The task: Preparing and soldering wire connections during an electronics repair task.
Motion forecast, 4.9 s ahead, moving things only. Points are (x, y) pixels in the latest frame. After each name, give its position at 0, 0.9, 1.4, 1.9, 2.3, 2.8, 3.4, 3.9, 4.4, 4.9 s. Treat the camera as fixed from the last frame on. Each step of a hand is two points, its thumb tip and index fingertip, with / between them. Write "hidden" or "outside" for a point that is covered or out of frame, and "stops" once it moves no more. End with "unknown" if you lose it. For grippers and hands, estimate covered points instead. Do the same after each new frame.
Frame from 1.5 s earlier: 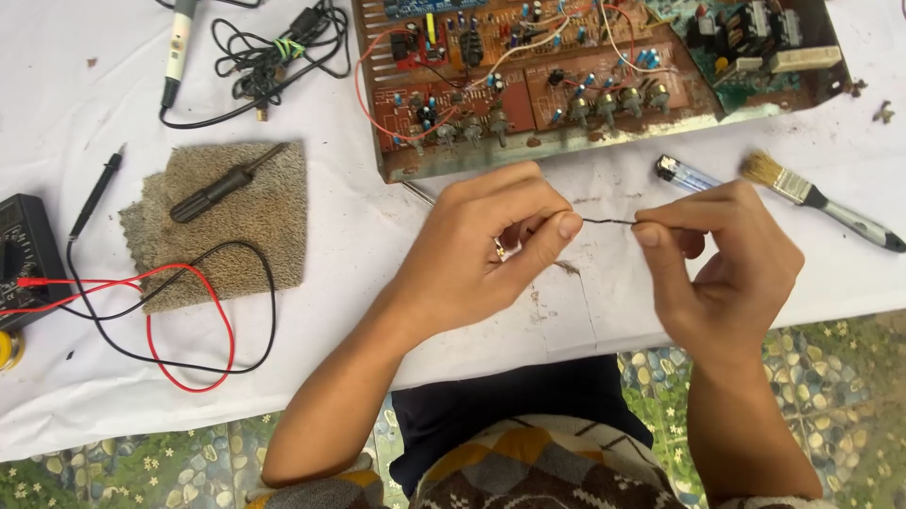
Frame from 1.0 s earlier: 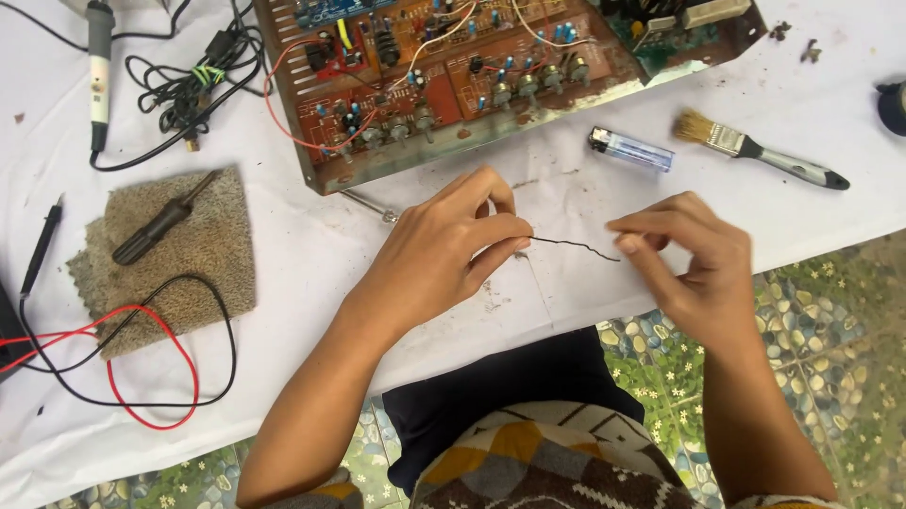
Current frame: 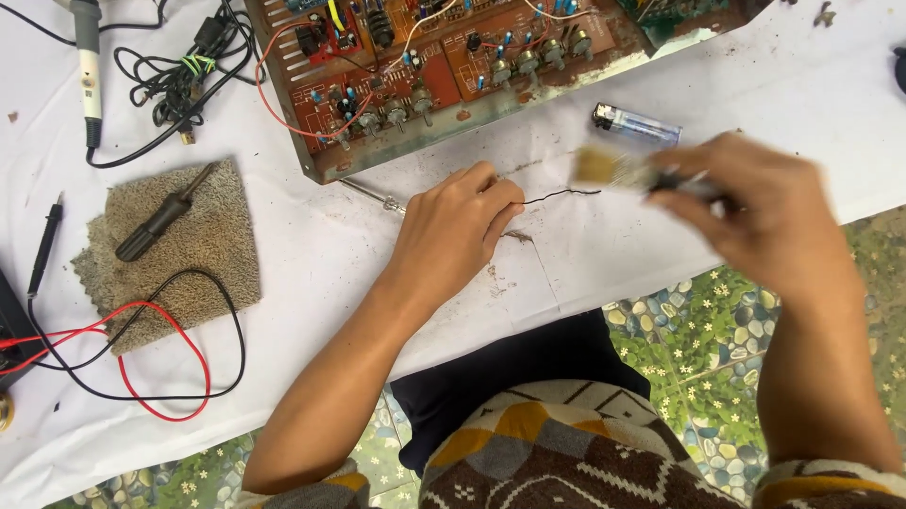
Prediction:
short thin black wire: (555, 194) (537, 196) (498, 198) (504, 176) (594, 225) (554, 258) (468, 305) (321, 371) (329, 349) (339, 354)
small paintbrush with black and grey handle: (672, 181) (668, 148) hidden hidden hidden (703, 340) (703, 340) hidden hidden hidden
left hand: (513, 203)/(509, 209) (516, 194)/(509, 201) (477, 205)/(482, 205) (483, 188)/(488, 172) (505, 260)/(502, 245) outside outside (298, 398)/(262, 390) (300, 376)/(299, 367) (337, 369)/(312, 346)
right hand: (663, 196)/(664, 157) (657, 176)/(668, 171) unknown

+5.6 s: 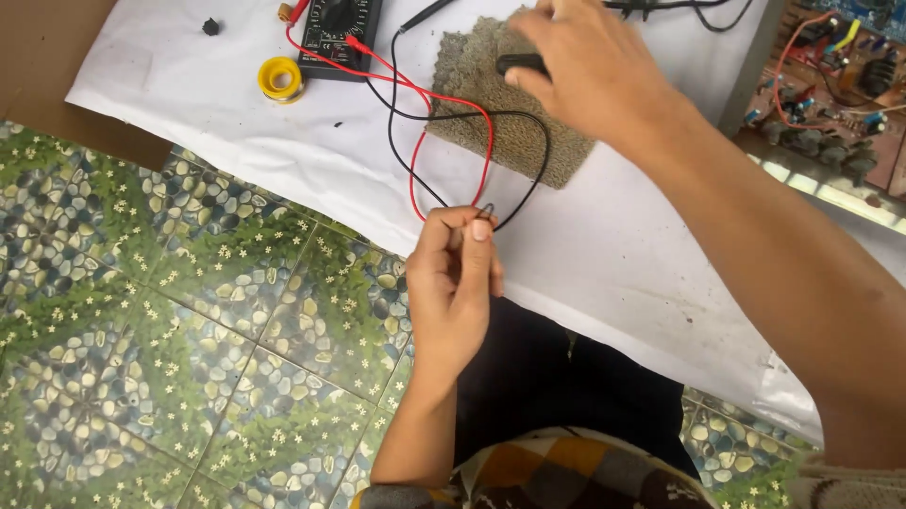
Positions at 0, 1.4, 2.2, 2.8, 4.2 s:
short thin black wire: (487, 211) (646, 213) (682, 223) (667, 210) (563, 48)
black-handled screwdriver: (521, 64) (720, 261) (707, 253) (687, 230) (574, 68)
left hand: (479, 228)/(487, 234) (647, 237)/(639, 236) (677, 246)/(675, 246) (661, 218)/(648, 244) (550, 75)/(536, 121)
right hand: (512, 81)/(520, 45) (751, 313)/(825, 292) (724, 286)/(742, 240) (703, 255)/(732, 245) (590, 92)/(615, 131)

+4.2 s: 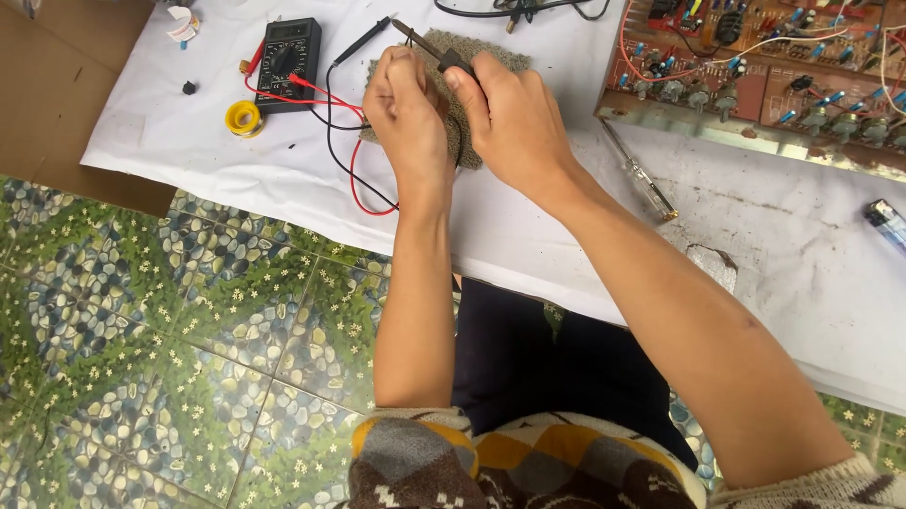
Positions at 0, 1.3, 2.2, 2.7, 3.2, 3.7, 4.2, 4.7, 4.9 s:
short thin black wire: (409, 41) (399, 68) (459, 91) (521, 116) (640, 160) (685, 199) (690, 224) (704, 207) (689, 203)
black-handled screwdriver: (450, 61) (435, 72) (451, 64) (462, 70) stops
left hand: (407, 64)/(405, 100) (399, 89)/(388, 104) (342, 36)/(346, 69) (502, 134)/(543, 158) (607, 155)/(604, 188) (646, 198)/(660, 172) (663, 218)/(665, 205) (676, 188)/(668, 197) (663, 183)/(658, 182)
right hand: (455, 74)/(490, 103) (433, 76)/(466, 81) (450, 69)/(468, 62) (560, 138)/(543, 132) (677, 172)/(658, 189) (737, 190)/(732, 194) (722, 221)/(726, 216) (733, 208)/(745, 208) (717, 206)/(729, 204)

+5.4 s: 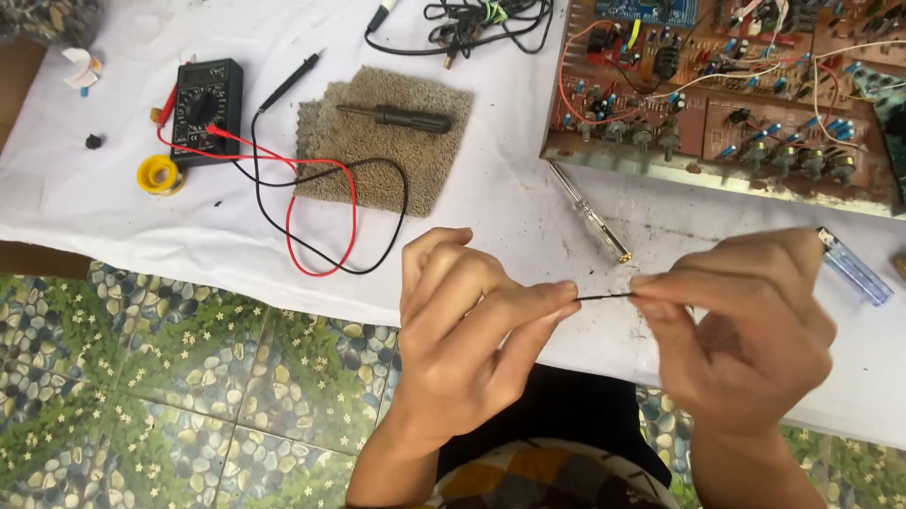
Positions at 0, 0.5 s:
left hand: (564, 303)/(568, 292) (593, 302)/(591, 294)
right hand: (640, 287)/(647, 282) (618, 295)/(631, 289)

